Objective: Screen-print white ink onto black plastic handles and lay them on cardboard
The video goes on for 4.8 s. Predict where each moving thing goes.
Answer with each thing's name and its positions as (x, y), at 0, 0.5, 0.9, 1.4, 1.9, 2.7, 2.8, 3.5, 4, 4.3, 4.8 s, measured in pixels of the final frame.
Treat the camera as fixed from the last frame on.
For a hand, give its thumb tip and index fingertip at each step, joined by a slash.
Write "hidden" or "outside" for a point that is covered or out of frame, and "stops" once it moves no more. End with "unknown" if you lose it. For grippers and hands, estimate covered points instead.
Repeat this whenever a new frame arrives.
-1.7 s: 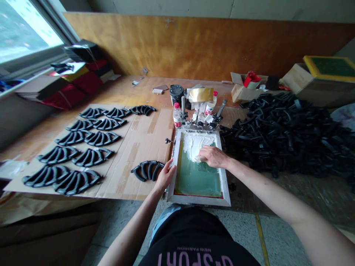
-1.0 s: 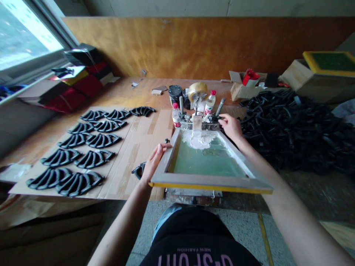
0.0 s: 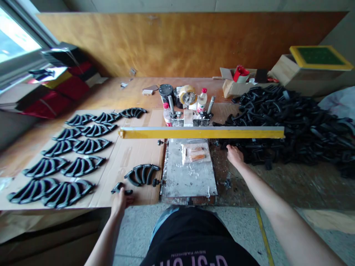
screen-printing frame with green mesh: (199, 131) (199, 131) (198, 148) (191, 166) (192, 165) (206, 130) (206, 127) (208, 124) stops
small ink squeegee: (188, 117) (188, 117) (188, 117) (188, 136) (189, 149) (191, 117) stops
black plastic handle: (229, 148) (194, 152) hidden hidden hidden (195, 152) (195, 152) (125, 192) hidden hidden hidden
fan-shaped bunch of black handles: (141, 174) (141, 174) (141, 174) (141, 174) (141, 174) (141, 174) (141, 174) (121, 182) (115, 171) (113, 167) (116, 163)
right hand: (230, 151)/(226, 149) (199, 154)/(196, 152) (202, 154)/(199, 150) (188, 138)/(187, 135) (194, 152)/(193, 155) (212, 137)/(211, 136) (207, 146)/(206, 142) (145, 185)/(144, 180) (133, 177)/(135, 170) (132, 175)/(133, 166) (133, 172)/(132, 164)

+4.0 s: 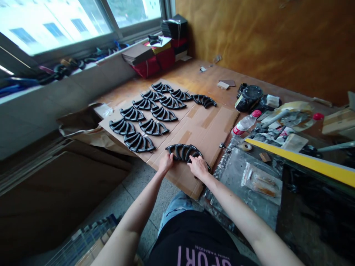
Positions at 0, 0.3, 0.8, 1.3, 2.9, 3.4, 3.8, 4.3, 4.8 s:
screen-printing frame with green mesh: (300, 159) (300, 159) (300, 159) (300, 159) hidden outside stops
fan-shaped bunch of black handles: (184, 152) (183, 148) (183, 144) (183, 141) (193, 107) stops
handful of black plastic handles: hidden hidden hidden hidden hidden outside (315, 219) (313, 230) (334, 231)
left hand: (173, 154)/(174, 160) (183, 155)/(183, 150) (188, 151)/(186, 148) (190, 151)/(185, 144) unknown
right hand: (189, 164)/(190, 157) (188, 161)/(190, 153) (190, 159)/(190, 151) (191, 160)/(193, 152) (289, 200)/(284, 193) outside (331, 226)/(336, 222) (336, 243)/(328, 227) (314, 215)/(316, 209)

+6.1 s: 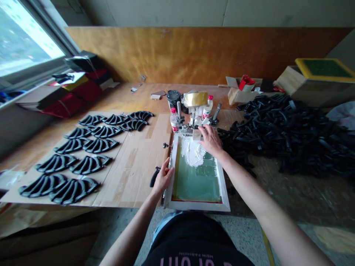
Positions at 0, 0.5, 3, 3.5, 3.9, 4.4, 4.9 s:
screen-printing frame with green mesh: hidden (196, 171) (205, 132) (205, 152) (206, 154) (209, 146) (204, 166)
small ink squeegee: (197, 134) (194, 157) (194, 126) stops
black plastic handle: hidden hidden (221, 153) (213, 156) (206, 159) (197, 162) hidden
right hand: (202, 140)/(201, 129) (198, 159)/(197, 162) (221, 157)/(221, 149) (203, 161)/(201, 156) unknown

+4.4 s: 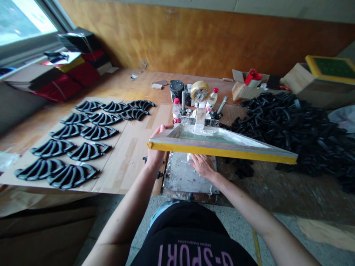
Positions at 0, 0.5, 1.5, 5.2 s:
screen-printing frame with green mesh: (212, 140) (205, 159) (198, 163) (202, 162)
small ink squeegee: (201, 117) (201, 117) (200, 150) (204, 120)
left hand: (164, 128)/(174, 130) (168, 145)/(173, 149) (175, 160)/(173, 155) (168, 148)/(174, 150)
right hand: (190, 164)/(190, 157) (231, 154)/(228, 146) (200, 155)/(199, 157) (225, 135)/(224, 131)

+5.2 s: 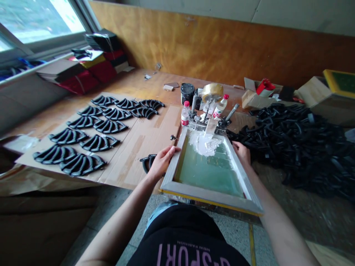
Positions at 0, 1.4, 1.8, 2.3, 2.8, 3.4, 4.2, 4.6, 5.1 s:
screen-printing frame with green mesh: (207, 166) (212, 167) (228, 136) (226, 131) (226, 131) (212, 163) (201, 166) (202, 167) (223, 135)
small ink squeegee: (211, 128) (211, 128) (211, 128) (211, 128) (211, 128) (211, 128) (207, 152) (206, 149) (213, 119)
black plastic handle: hidden hidden (206, 154) (139, 164) (145, 167) (143, 164) stops
black plastic handle: hidden hidden hidden (241, 158) (232, 151) hidden hidden hidden (144, 168)
left hand: (176, 149)/(180, 151) (175, 152)/(179, 152) (180, 131)/(185, 132) (145, 166)/(150, 175) (152, 152)/(151, 159) (175, 143)/(181, 144) (180, 160)/(178, 154) (180, 160)/(177, 153) (177, 120)/(184, 123)
right hand: (232, 142)/(231, 137) (222, 128)/(224, 120) (209, 156)/(209, 150) (230, 161)/(227, 158) (225, 158)/(225, 151) (231, 149)/(227, 148) (207, 155)/(206, 158) (203, 152)/(201, 150) (226, 142)/(226, 138)

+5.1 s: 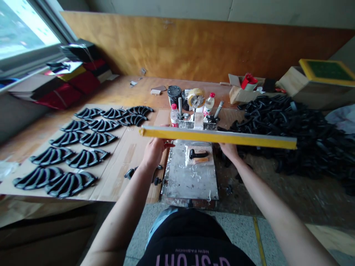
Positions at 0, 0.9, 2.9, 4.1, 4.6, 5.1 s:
screen-printing frame with green mesh: (211, 134) (210, 132) (198, 168) (197, 169) (214, 133) (211, 123)
small ink squeegee: (199, 120) (199, 120) (199, 120) (197, 135) (201, 120) hidden
black plastic handle: hidden (185, 167) hidden hidden (200, 154) (159, 179)
left hand: (161, 126)/(170, 127) (190, 169)/(193, 172) (165, 160)/(170, 157) (170, 165)/(168, 158) (160, 126)/(170, 126) (152, 176)/(161, 183)
right hand: (217, 140)/(217, 136) (192, 169)/(189, 169) (222, 144)/(220, 138) (198, 138)/(194, 128) (207, 155)/(205, 151) (163, 183)/(160, 179)

